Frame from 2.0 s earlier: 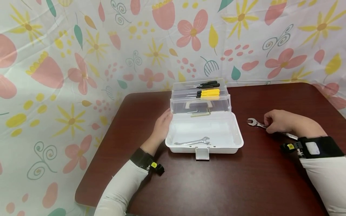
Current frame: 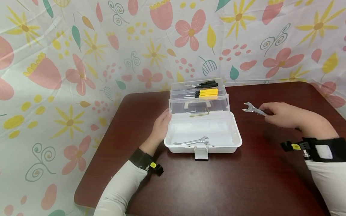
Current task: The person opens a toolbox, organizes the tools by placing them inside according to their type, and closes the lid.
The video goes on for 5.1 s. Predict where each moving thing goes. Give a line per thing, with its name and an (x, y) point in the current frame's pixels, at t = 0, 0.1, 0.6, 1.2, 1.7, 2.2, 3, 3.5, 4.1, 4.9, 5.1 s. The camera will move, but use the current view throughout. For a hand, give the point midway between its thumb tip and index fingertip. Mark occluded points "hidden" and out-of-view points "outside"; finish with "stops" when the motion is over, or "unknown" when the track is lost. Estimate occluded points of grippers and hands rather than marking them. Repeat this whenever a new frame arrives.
large silver combination wrench: (269, 117) (268, 116) (265, 112) (256, 114) (234, 113) (204, 123) (194, 140) (195, 140) (196, 141) stops
right hand: (266, 116) (265, 116) (260, 112) (250, 114) (226, 117) (196, 126) (191, 141) (192, 142) (193, 141) (188, 141) (187, 141)

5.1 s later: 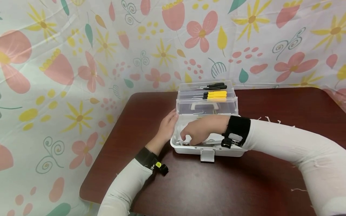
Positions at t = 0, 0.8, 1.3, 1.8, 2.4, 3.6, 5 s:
left hand: (183, 113) (183, 113) (182, 112) (182, 113) (179, 127) (181, 130) (179, 125)
right hand: (193, 143) (214, 118) (239, 94) (246, 93) (240, 101) (239, 101) (248, 86)

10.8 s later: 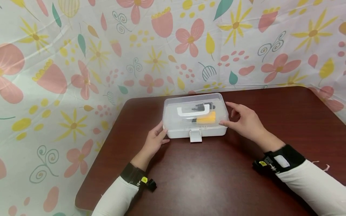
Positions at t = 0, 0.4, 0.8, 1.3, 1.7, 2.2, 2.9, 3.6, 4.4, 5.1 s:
right hand: (228, 114) (222, 126) (212, 135) (208, 136) (207, 137) (207, 142) (207, 141) (205, 136) (207, 130) (207, 132)

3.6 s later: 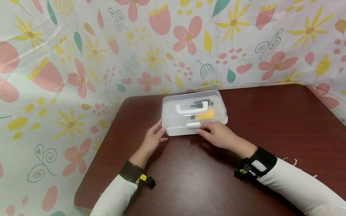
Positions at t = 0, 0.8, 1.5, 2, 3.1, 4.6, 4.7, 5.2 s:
white plastic toolbox with clear lid: (194, 114) (194, 114) (194, 114) (194, 114) (194, 113) (194, 113) (194, 113) (185, 112)
left hand: (170, 122) (170, 122) (170, 122) (170, 122) (170, 122) (169, 122) (169, 122) (162, 120)
right hand: (204, 133) (205, 128) (206, 130) (209, 128) (202, 119) (223, 114) (223, 114) (215, 110)

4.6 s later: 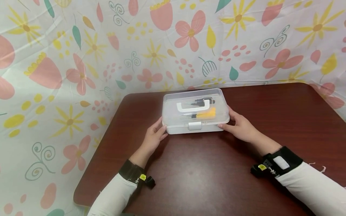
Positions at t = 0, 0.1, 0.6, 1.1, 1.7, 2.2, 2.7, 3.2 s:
white plastic toolbox with clear lid: (195, 112) (195, 112) (186, 110) (166, 107) (150, 105) (147, 102) stops
left hand: (170, 121) (170, 121) (162, 118) (146, 113) (133, 114) (138, 114) stops
right hand: (225, 114) (225, 113) (217, 110) (197, 108) (181, 105) (176, 107) stops

